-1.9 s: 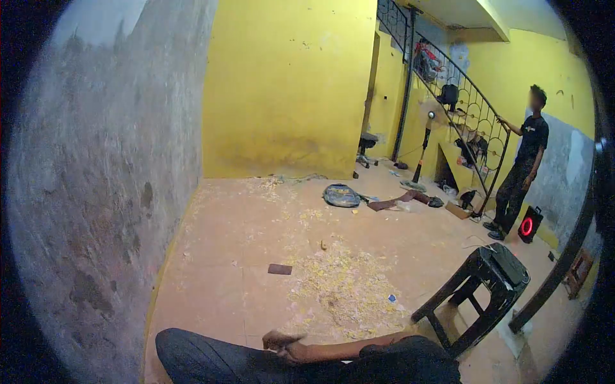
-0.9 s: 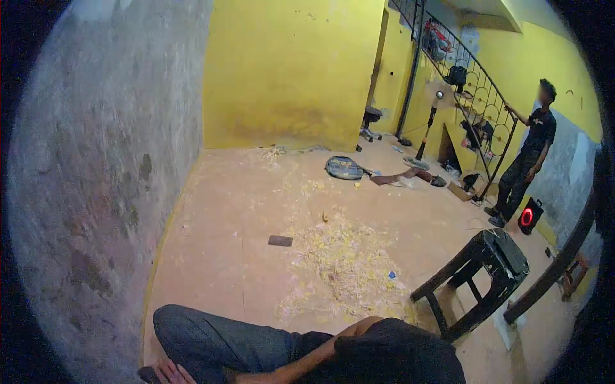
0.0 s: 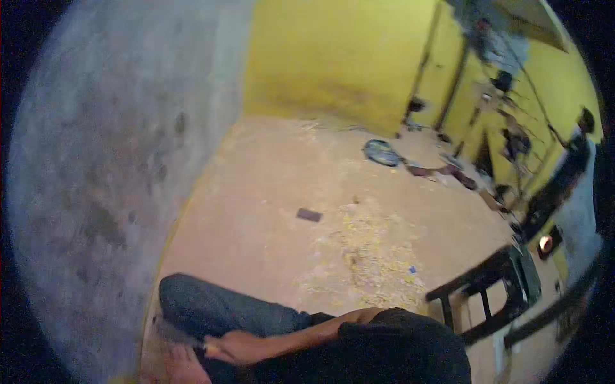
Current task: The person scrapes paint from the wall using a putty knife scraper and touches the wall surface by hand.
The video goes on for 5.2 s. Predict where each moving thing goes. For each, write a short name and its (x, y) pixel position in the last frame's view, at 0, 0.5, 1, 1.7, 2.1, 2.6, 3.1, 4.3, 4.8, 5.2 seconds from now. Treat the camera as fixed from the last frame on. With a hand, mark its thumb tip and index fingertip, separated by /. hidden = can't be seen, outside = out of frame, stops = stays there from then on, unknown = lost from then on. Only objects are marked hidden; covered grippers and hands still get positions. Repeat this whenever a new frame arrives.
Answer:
putty knife with yellow handle: (188, 340) (177, 361) outside outside outside outside outside outside outside outside
left hand: (144, 371)/(161, 340) outside/(138, 350) unknown
right hand: (209, 355)/(210, 345) (200, 377)/(196, 368) outside outside outside outside outside outside outside outside

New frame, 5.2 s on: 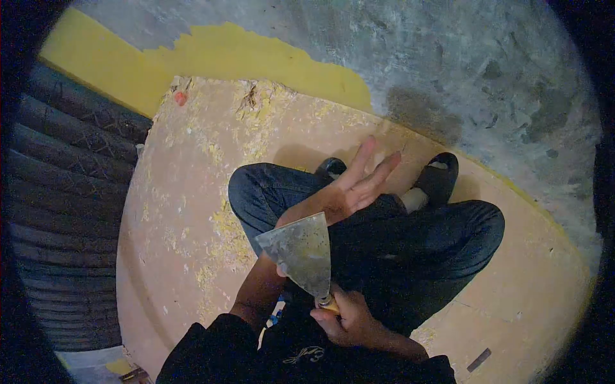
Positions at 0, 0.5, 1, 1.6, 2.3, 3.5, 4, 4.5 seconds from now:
putty knife with yellow handle: (311, 274) (321, 261) (304, 280) (317, 268) (309, 272) stops
left hand: (359, 192)/(386, 148) (356, 197)/(378, 184) (331, 178)/(376, 178) (345, 202)/(359, 191) (322, 247)/(360, 209) (314, 251)/(314, 257) (318, 240)/(317, 255) (318, 249)/(319, 258)
right hand: (311, 311)/(316, 297) (315, 301)/(320, 284) (306, 317)/(313, 299) (316, 301)/(319, 286) (310, 310)/(315, 289) (314, 310)/(315, 291) (319, 304)/(320, 285) (318, 306)/(320, 287)

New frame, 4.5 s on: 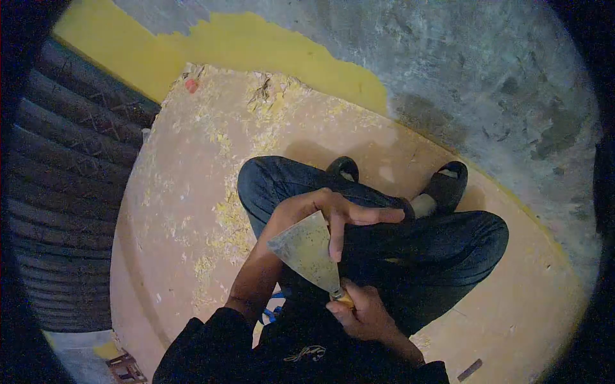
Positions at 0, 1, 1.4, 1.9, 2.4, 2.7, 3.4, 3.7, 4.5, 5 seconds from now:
putty knife with yellow handle: (320, 268) (344, 251) (455, 225) (512, 267) (499, 280) (489, 291) (472, 308) (478, 299) (475, 308) (466, 323)
left hand: (338, 245)/(336, 255) (324, 252)/(365, 231) (438, 247)/(442, 246) (506, 265)/(493, 269) (485, 288)/(470, 294) (479, 290)/(463, 296) (475, 296)/(457, 305) (472, 298)/(455, 307) (476, 296)/(456, 305) (472, 307)/(452, 312)
right hand: (327, 305)/(329, 286) (339, 289)/(343, 285) (426, 260)/(414, 252) (455, 359)/(515, 339) (421, 336)/(481, 299) (394, 354)/(471, 322) (386, 363)/(446, 343) (388, 355)/(436, 334) (388, 362)/(440, 345) (402, 361)/(456, 326)

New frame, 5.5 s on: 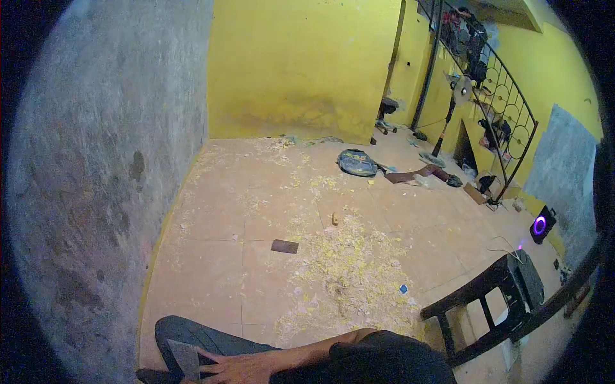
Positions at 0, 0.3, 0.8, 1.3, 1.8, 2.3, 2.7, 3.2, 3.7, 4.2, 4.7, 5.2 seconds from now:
putty knife with yellow handle: (190, 369) (203, 367) (191, 376) (210, 373) (195, 380) outside hidden hidden outside hidden hidden hidden
left hand: (191, 375)/(205, 382) (194, 378)/outside outside outside outside outside unknown

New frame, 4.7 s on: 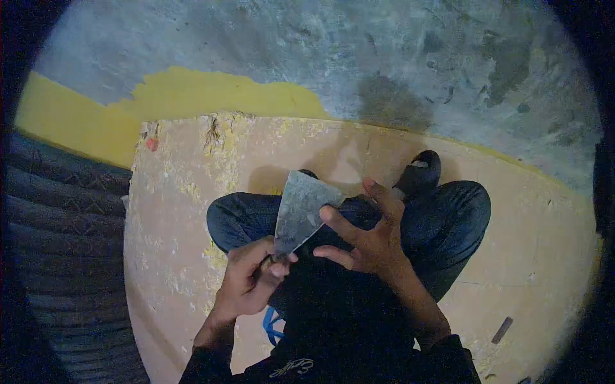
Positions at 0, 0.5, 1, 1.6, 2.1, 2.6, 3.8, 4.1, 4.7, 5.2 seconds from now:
putty knife with yellow handle: (293, 230) (298, 226) (311, 234) (323, 220) (284, 218) (294, 212) (259, 144) (262, 146) (270, 150) (242, 180)
left hand: (283, 260)/(289, 255) (286, 264)/(294, 248) (299, 270)/(305, 253) (306, 264)/(315, 248) (275, 258)/(282, 238) (285, 261)/(286, 242) (261, 160)/(265, 151) (264, 160)/(270, 151) (274, 164)/(279, 154) (236, 197)/(258, 182)
right hand: (318, 255)/(320, 215) (311, 290)/(304, 251) (313, 286)/(313, 207) (407, 329)/(356, 241) (282, 289)/(277, 188) (289, 301)/(282, 222) (417, 4)/outside (447, 26)/outside (527, 118)/(457, 86) (556, 153)/(441, 77)

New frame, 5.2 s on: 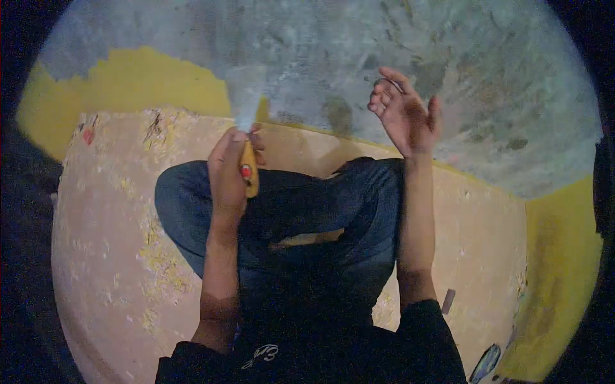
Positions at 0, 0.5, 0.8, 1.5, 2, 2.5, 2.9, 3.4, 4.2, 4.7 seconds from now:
putty knife with yellow handle: (246, 121) (226, 125) (250, 105) (264, 88) (254, 95) (255, 95) (255, 94) (253, 94) (250, 93) (248, 90)
left hand: (240, 133)/(256, 127) (234, 142)/(244, 134) (263, 134)/(267, 132) (274, 88)/(258, 86) (258, 93)/(248, 87) (261, 94)/(251, 89) (259, 92)/(248, 87) (260, 91)/(249, 86) (256, 93)/(247, 88) (253, 87)/(240, 83)
right hand: (449, 96)/(390, 68) (264, 186)/(267, 141) (252, 157)/(254, 139) (273, 95)/(273, 90) (262, 102)/(260, 97) (262, 100)/(261, 97) (262, 99)/(261, 95) (258, 98)/(260, 94) (252, 97)/(256, 95) (252, 96)/(258, 91)

